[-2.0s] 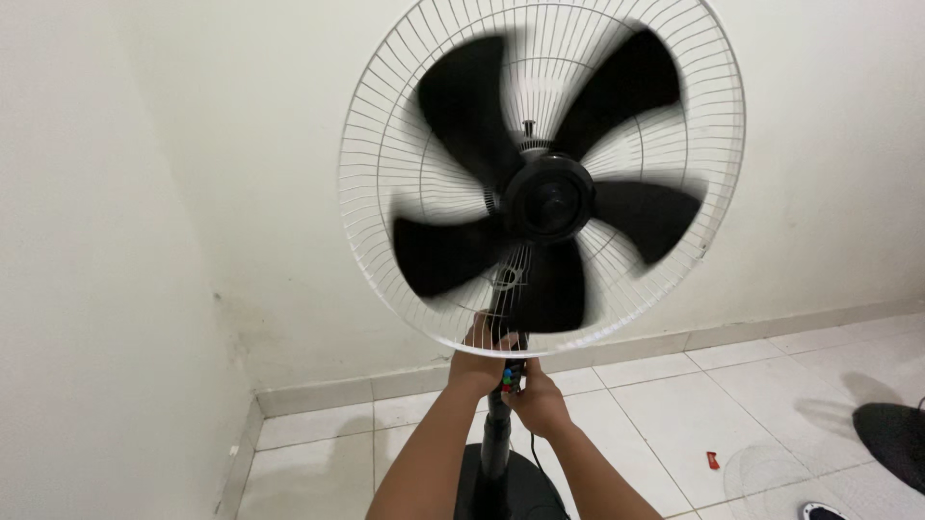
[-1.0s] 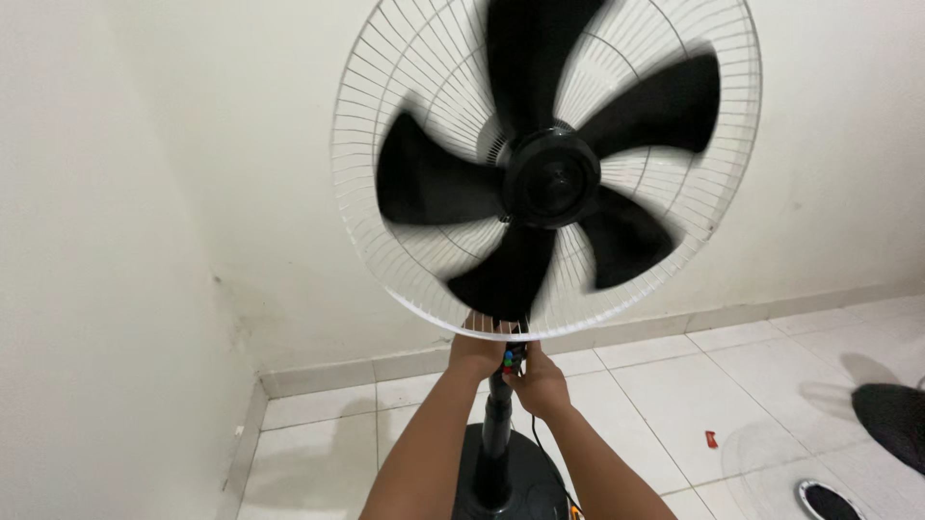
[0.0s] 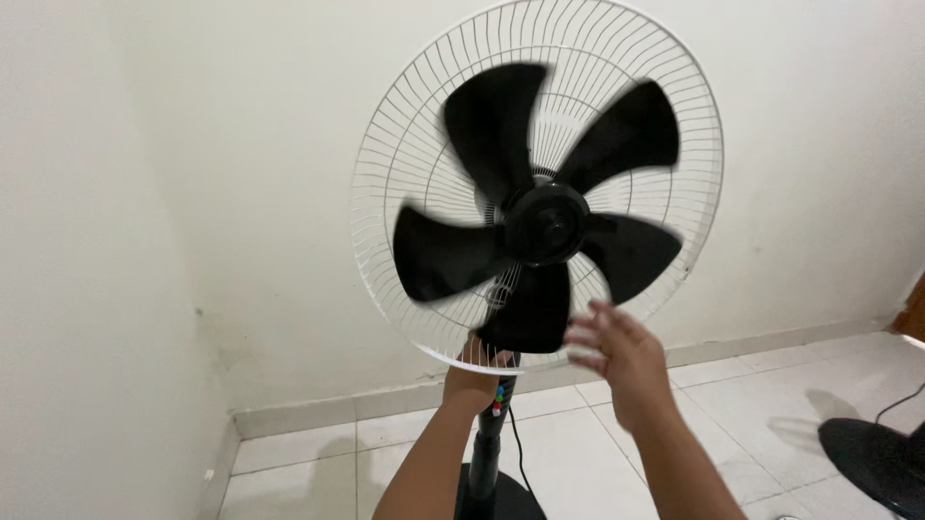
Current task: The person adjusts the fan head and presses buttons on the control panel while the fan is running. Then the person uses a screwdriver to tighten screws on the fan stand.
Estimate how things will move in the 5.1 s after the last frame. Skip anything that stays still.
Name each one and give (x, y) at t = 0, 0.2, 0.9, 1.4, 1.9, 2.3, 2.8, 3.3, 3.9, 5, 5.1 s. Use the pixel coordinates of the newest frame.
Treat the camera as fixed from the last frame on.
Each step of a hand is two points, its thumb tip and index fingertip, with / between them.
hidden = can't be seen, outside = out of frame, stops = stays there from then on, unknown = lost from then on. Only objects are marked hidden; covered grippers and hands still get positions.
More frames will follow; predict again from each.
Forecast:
black pedestal fan: (503, 368) (505, 370) (495, 371) (495, 373) (493, 375) (490, 374) (489, 375) (492, 331) (495, 376) stops
left hand: (508, 350)/(481, 339) (504, 357)/(482, 340) (439, 329)/(445, 318) (362, 251)/(370, 231) (345, 245)/(368, 231) (352, 252)/(362, 230) (353, 252)/(364, 231) (357, 251)/(368, 229) (360, 268)/(366, 244) (365, 275)/(358, 240) (366, 277)/(356, 242)
right hand: (602, 319)/(590, 308) (610, 244)/(611, 235) (532, 245)/(556, 198) (543, 223)/(588, 198) (454, 276)/(475, 231) (552, 217)/(587, 184) (519, 212)/(534, 201) (468, 317)/(486, 325) (489, 427)/(512, 427) (488, 392)/(508, 357) (490, 392)/(511, 358)

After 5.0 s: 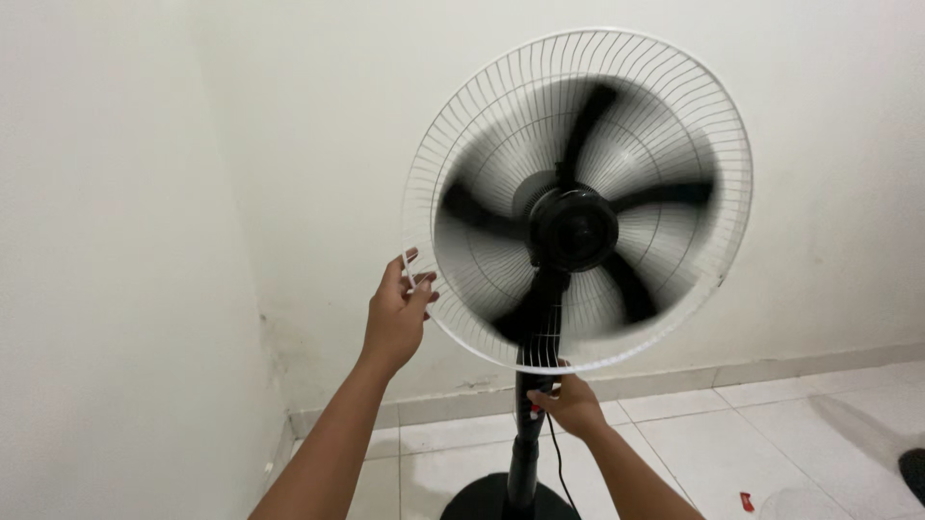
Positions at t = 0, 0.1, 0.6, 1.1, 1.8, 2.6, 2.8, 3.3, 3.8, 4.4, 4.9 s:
left hand: (422, 283)/(416, 252) (423, 285)/(413, 254) (424, 289)/(414, 263) (425, 298)/(420, 272) (425, 300)/(424, 275) (429, 304)/(425, 276) (433, 310)/(427, 283) (480, 384)/(473, 362) (529, 432)/(517, 405) (522, 489)/(520, 478) outside
right hand: (530, 396)/(549, 364) (532, 397)/(551, 365) (537, 399)/(555, 370) (537, 398)/(554, 371) (540, 395)/(553, 372) (534, 393)/(552, 368) (533, 393)/(551, 372) (532, 392)/(551, 379) (537, 391)/(556, 382) (570, 449)/(583, 420) outside

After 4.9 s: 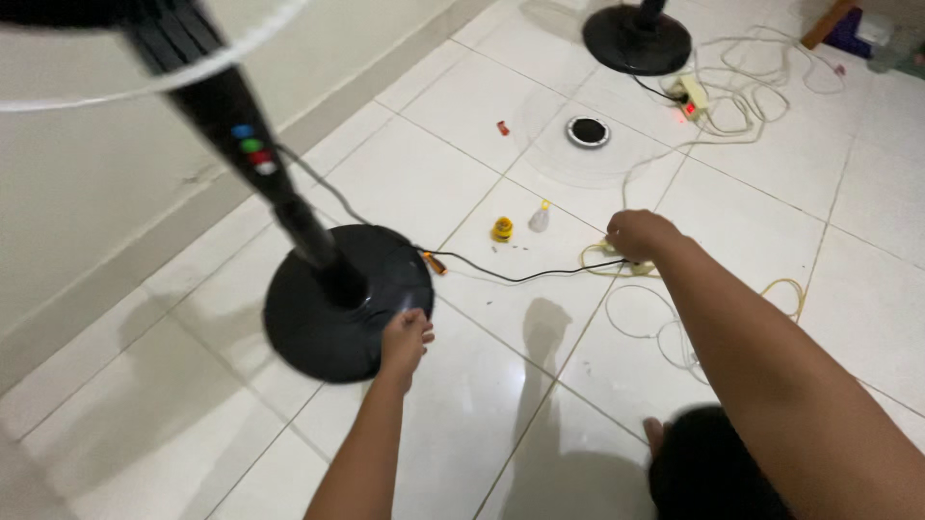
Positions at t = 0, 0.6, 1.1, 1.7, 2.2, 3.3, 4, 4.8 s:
small metal screws: (509, 244) (509, 244) (509, 244) (509, 244) (516, 226) (545, 208) (510, 232) hidden
left hand: (425, 312)/(426, 309) (483, 383)/(479, 379) (514, 304)/(501, 284) (510, 322)/(510, 318) (517, 339)/(512, 325) (510, 347)/(503, 348) (513, 310)/(507, 311) (532, 340)/(494, 317)
right hand: (611, 240)/(615, 236) (539, 238)/(541, 230) (541, 238)/(537, 235) (533, 220)/(527, 221) (523, 216)/(527, 217) (554, 194)/(554, 198) (517, 229)/(519, 225) (539, 244)/(543, 237)

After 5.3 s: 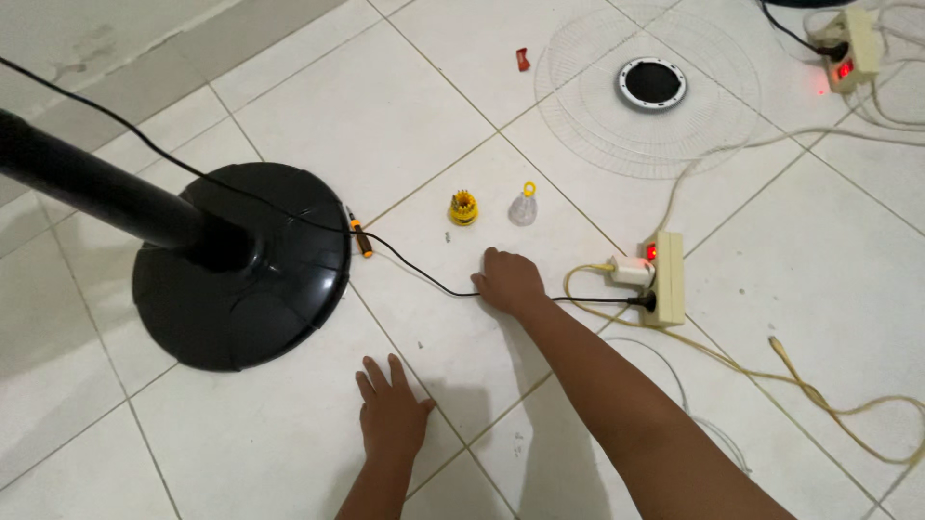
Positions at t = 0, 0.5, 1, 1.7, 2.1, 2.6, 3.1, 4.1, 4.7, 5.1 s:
cream power strip: (665, 279) (665, 279) (583, 290) (584, 279) (587, 272) stops
right hand: (477, 279)/(495, 270) (647, 280)/(701, 297) (584, 297)/(601, 326) (575, 287)/(595, 292) (535, 318)/(559, 321) (477, 260)/(497, 261) (484, 267)/(498, 264) (419, 342)/(435, 324) (437, 347)/(452, 336) (438, 345)/(447, 346)

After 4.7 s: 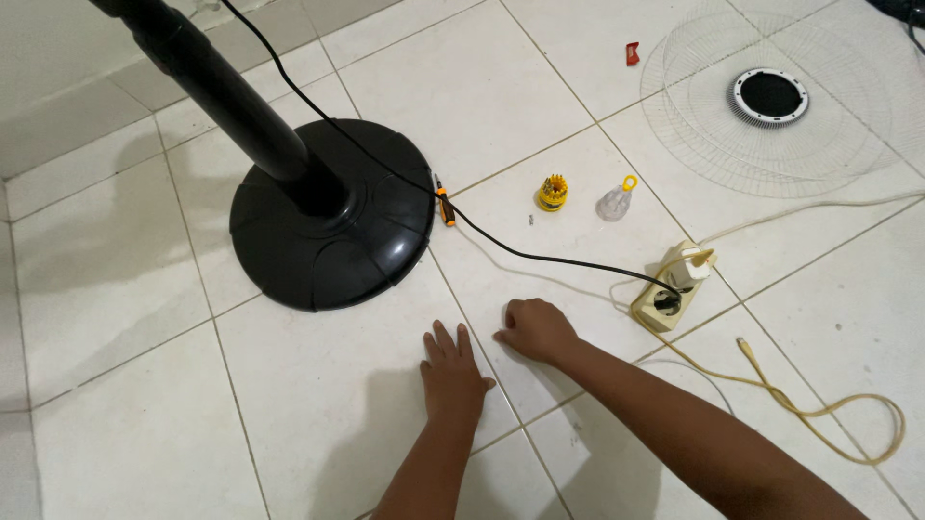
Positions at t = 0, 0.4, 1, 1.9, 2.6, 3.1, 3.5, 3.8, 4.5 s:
left hand: (492, 382)/(459, 326) (492, 384)/(460, 326) (492, 383)/(457, 326) (498, 376)/(463, 319) (494, 426)/(462, 366) (495, 423)/(462, 370) (493, 412)/(463, 373) (496, 412)/(465, 374) (493, 424)/(459, 380)
right hand: (501, 337)/(517, 329) (501, 335)/(509, 337) (525, 229)/(538, 226) (532, 289)/(544, 280) (537, 282)/(545, 280) (520, 282)/(532, 275) (524, 268)/(533, 269) (512, 270)/(532, 269) (539, 262)/(545, 266)

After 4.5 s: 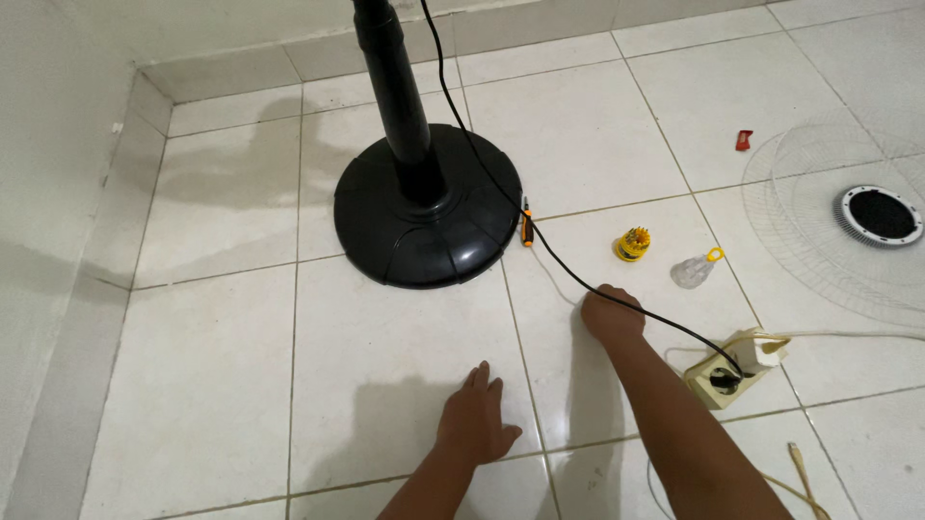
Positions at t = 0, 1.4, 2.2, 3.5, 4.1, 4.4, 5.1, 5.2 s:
black pedestal fan: (397, 87) (397, 87) outside outside outside outside outside outside
left hand: (514, 431)/(493, 381) (417, 40)/(337, 18) outside outside (447, 26)/(428, 7) (450, 15)/outside (423, 19)/outside (512, 102)/(488, 67)
right hand: (597, 298)/(600, 305) (614, 119)/(591, 141) (611, 131)/(604, 171) (429, 125)/(444, 100) (457, 102)/(470, 108) (449, 69)/(463, 91) (592, 80)/(544, 97) (622, 95)/(558, 102)

